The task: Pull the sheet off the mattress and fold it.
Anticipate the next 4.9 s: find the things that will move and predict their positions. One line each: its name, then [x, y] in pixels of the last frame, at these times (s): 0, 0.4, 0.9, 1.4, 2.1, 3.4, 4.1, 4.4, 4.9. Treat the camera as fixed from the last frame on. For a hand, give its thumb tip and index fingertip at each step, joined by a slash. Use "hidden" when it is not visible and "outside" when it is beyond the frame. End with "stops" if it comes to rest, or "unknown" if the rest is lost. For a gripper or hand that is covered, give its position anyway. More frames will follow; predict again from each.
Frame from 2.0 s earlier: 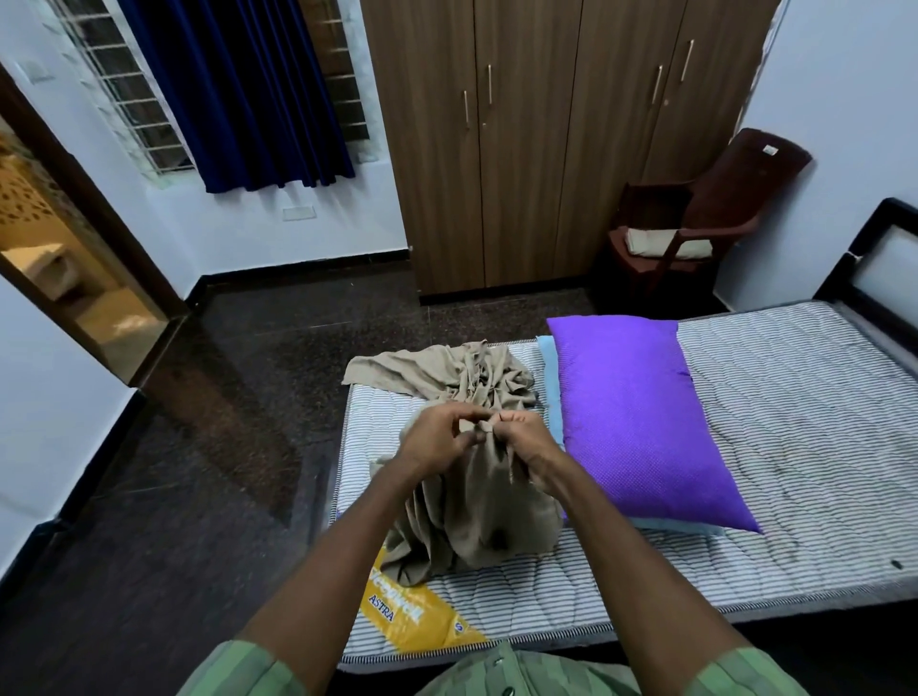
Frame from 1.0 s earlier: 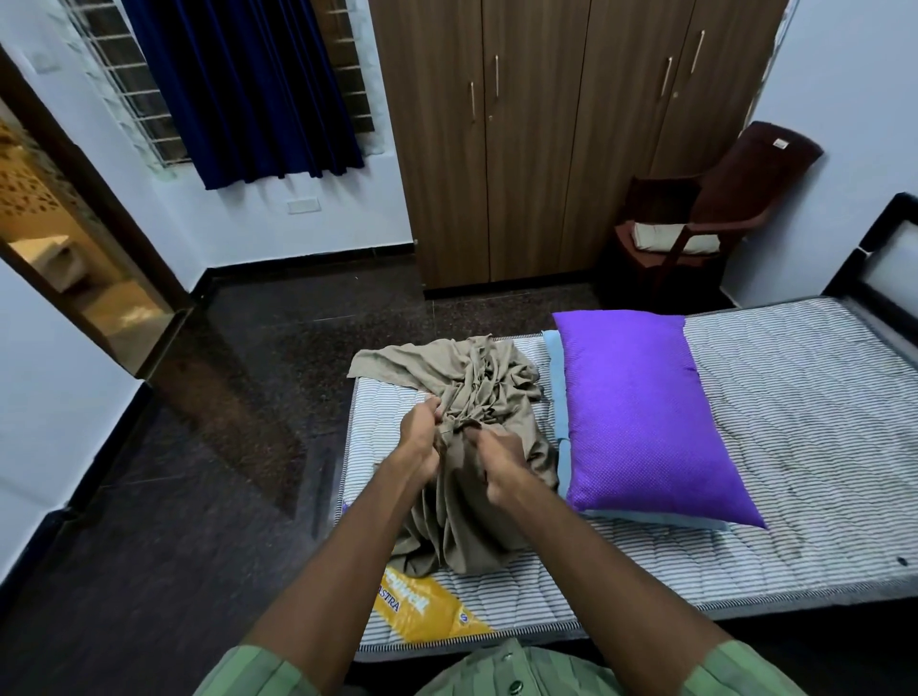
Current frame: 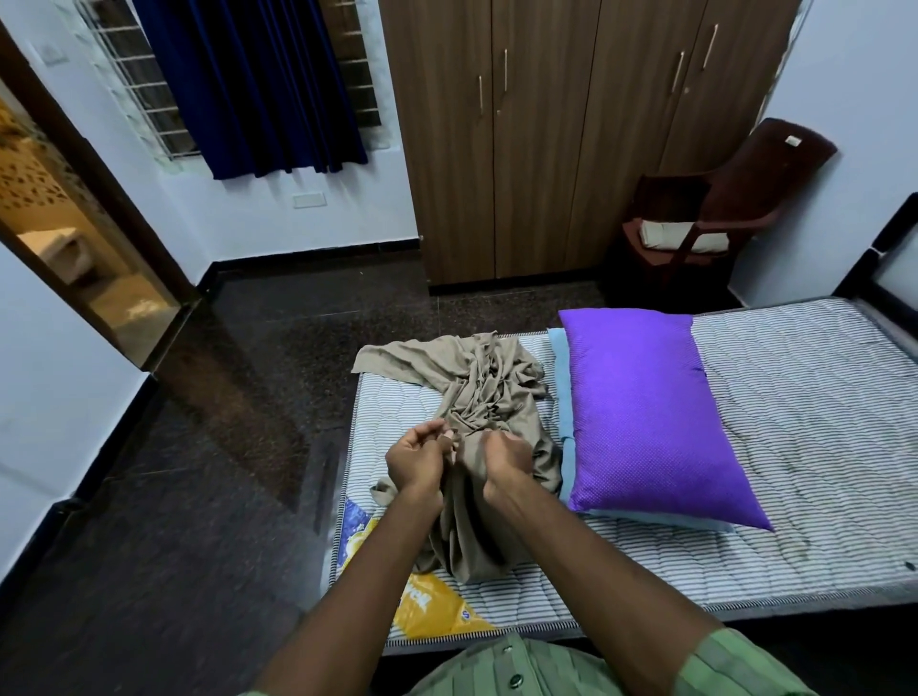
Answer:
beige bed sheet: [470, 438] [481, 419] [474, 434] [474, 459] [450, 458] [484, 463] [483, 464] [476, 452] [474, 448]
left hand: [453, 442]/[446, 428] [468, 434]/[463, 417] [469, 446]/[451, 427] [463, 426]/[458, 422] [395, 462]/[409, 449] [472, 415]/[474, 429] [501, 424]/[489, 426] [444, 383]/[434, 407] [440, 382]/[435, 406]
right hand: [487, 440]/[482, 439] [474, 436]/[466, 437] [477, 453]/[470, 444] [492, 428]/[488, 429] [472, 439]/[467, 436] [557, 420]/[550, 410] [506, 411]/[506, 402] [518, 406]/[527, 407] [515, 413]/[488, 406]

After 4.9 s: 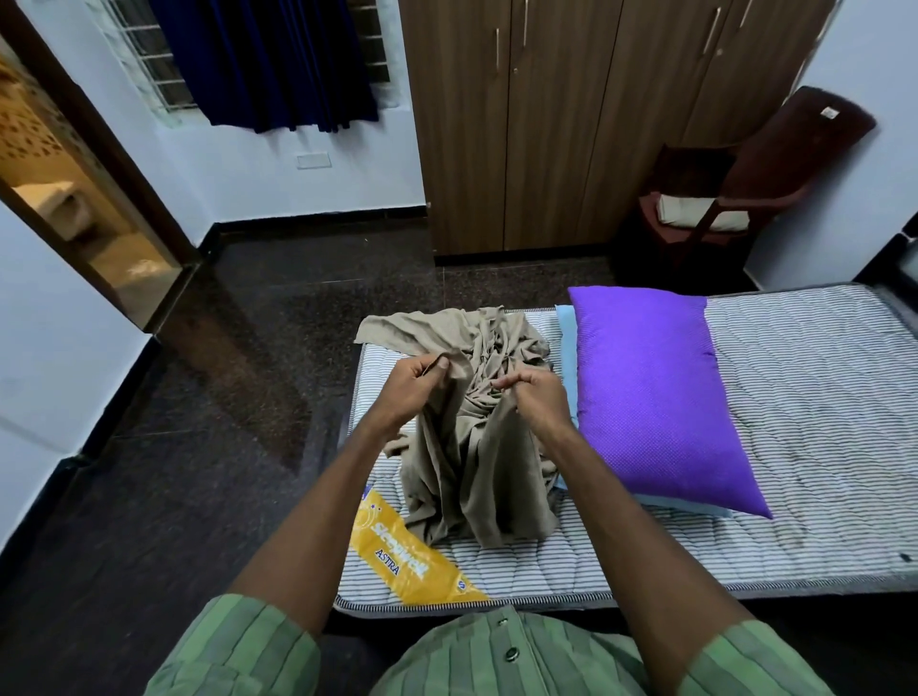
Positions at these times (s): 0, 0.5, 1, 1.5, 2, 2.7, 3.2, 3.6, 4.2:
beige bed sheet: [478, 431] [477, 443] [480, 421] [485, 418] [483, 417] [483, 417] [490, 413] [489, 412] [476, 413]
left hand: [444, 361]/[438, 386] [476, 397]/[483, 396] [440, 458]/[446, 445] [504, 525]/[498, 543] [505, 533]/[504, 532] [489, 489]/[495, 484] [493, 513]/[492, 493] [466, 502]/[465, 495] [396, 517]/[412, 527]
right hand: [521, 396]/[493, 389] [500, 410]/[482, 408] [566, 477]/[550, 480] [556, 521]/[527, 523] [523, 538]/[516, 524] [514, 460]/[503, 461] [494, 502]/[483, 478] [478, 514]/[481, 507] [408, 536]/[397, 532]

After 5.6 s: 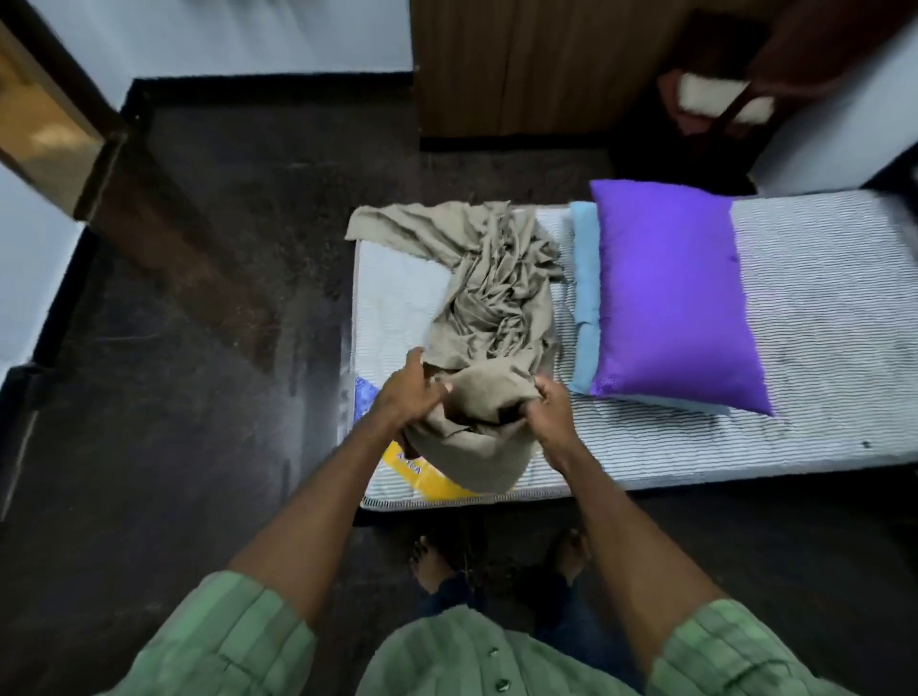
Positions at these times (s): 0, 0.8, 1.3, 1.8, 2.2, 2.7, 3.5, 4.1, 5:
beige bed sheet: [485, 337] outside outside hidden hidden hidden outside outside outside
left hand: [449, 387]/[428, 357] outside unknown
right hand: [524, 410]/[506, 389] outside unknown

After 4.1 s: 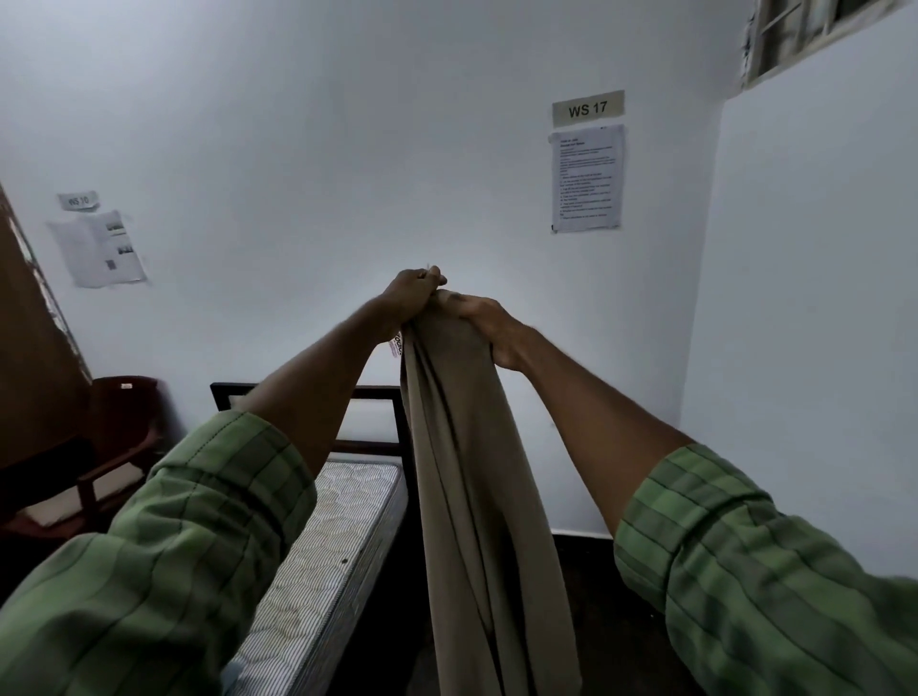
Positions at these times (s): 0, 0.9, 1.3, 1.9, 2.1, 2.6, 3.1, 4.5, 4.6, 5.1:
beige bed sheet: [488, 502] [476, 498] [489, 502] [487, 493] [479, 492] [476, 497] [467, 484] [445, 486] [442, 486] [448, 497]
left hand: [437, 271]/[446, 287] [434, 287]/[447, 291] [440, 289]/[459, 302] [434, 293]/[445, 298] [427, 292]/[435, 304] [441, 288]/[445, 313] [391, 245]/[409, 265] [422, 265]/[430, 289] [412, 266]/[424, 283] [403, 273]/[414, 282]
right hand: [436, 301]/[432, 313] [458, 308]/[444, 317] [472, 312]/[456, 309] [458, 300]/[453, 317] [451, 301]/[450, 310] [443, 315]/[479, 326] [439, 420]/[455, 414] [431, 330]/[434, 339] [416, 336]/[416, 345] [423, 355]/[419, 353]

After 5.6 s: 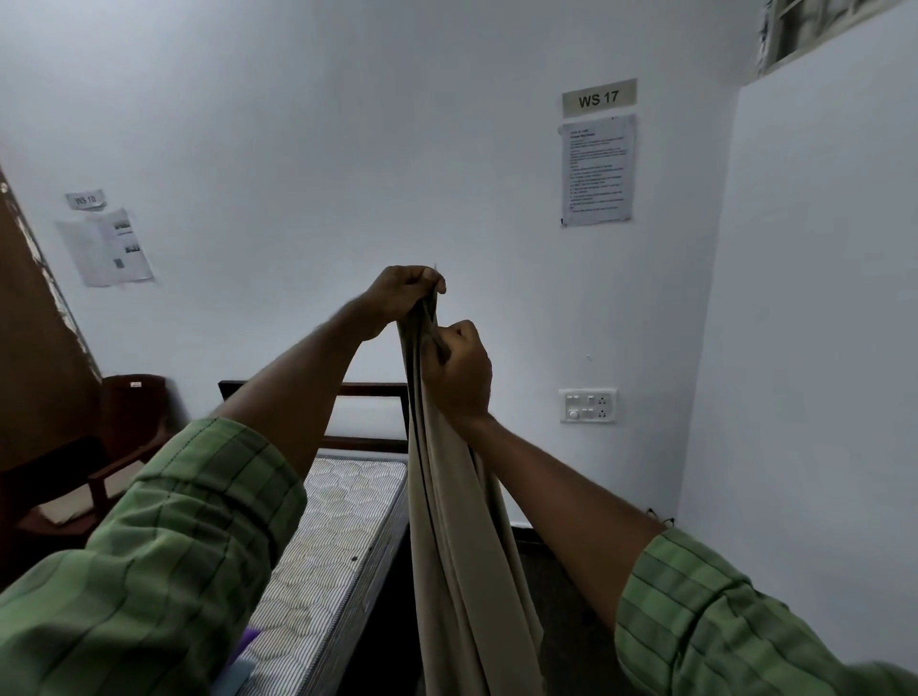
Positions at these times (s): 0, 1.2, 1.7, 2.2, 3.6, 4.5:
beige bed sheet: [459, 502] [460, 500] [473, 502] [478, 498] [450, 483] [424, 502]
left hand: [431, 275]/[441, 297] [433, 290]/[441, 296] [443, 291]/[452, 297] [429, 283]/[441, 285] [341, 234]/[355, 217] [400, 275]/[409, 279]
right hand: [436, 333]/[439, 354] [449, 315]/[446, 340] [446, 315]/[454, 338] [457, 356]/[470, 382] [422, 452]/[427, 449] [424, 337]/[408, 337]

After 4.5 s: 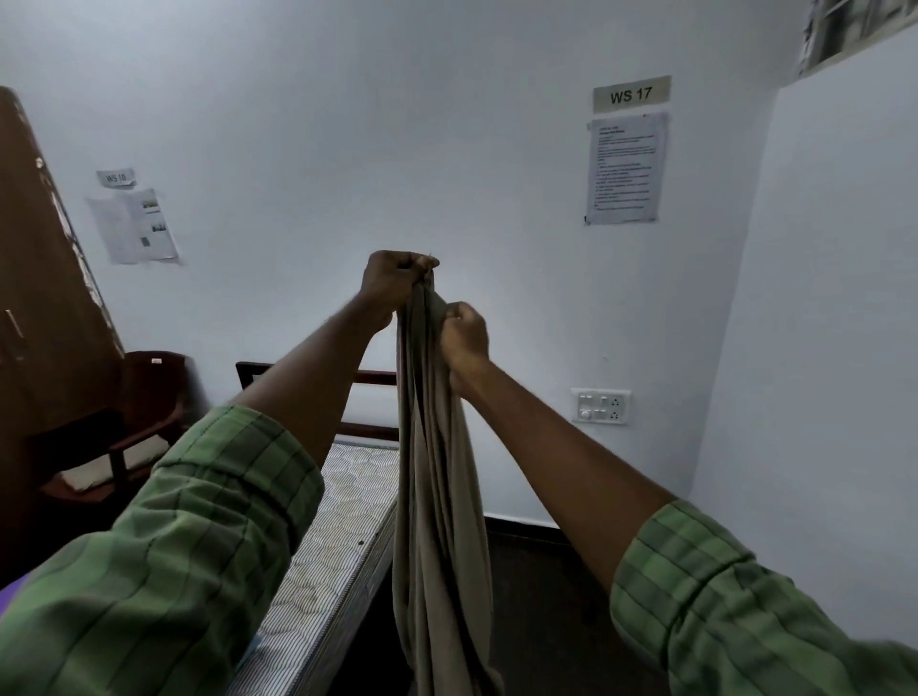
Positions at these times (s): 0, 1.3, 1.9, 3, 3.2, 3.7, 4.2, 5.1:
beige bed sheet: [439, 488] [495, 477] [496, 483] [491, 491] [495, 497] [491, 494] [487, 501] [466, 490]
left hand: [427, 263]/[435, 267] [439, 258]/[454, 240] [451, 289]/[458, 289] [480, 311]/[462, 315] [466, 324]/[463, 322] [456, 328]/[484, 314] [451, 317]/[472, 319] [385, 261]/[417, 255]
right hand: [448, 325]/[432, 325] [467, 306]/[477, 318] [486, 293]/[496, 305] [492, 282]/[497, 305] [469, 335]/[476, 341] [461, 310]/[468, 311] [452, 337]/[459, 331] [488, 434]/[504, 446]

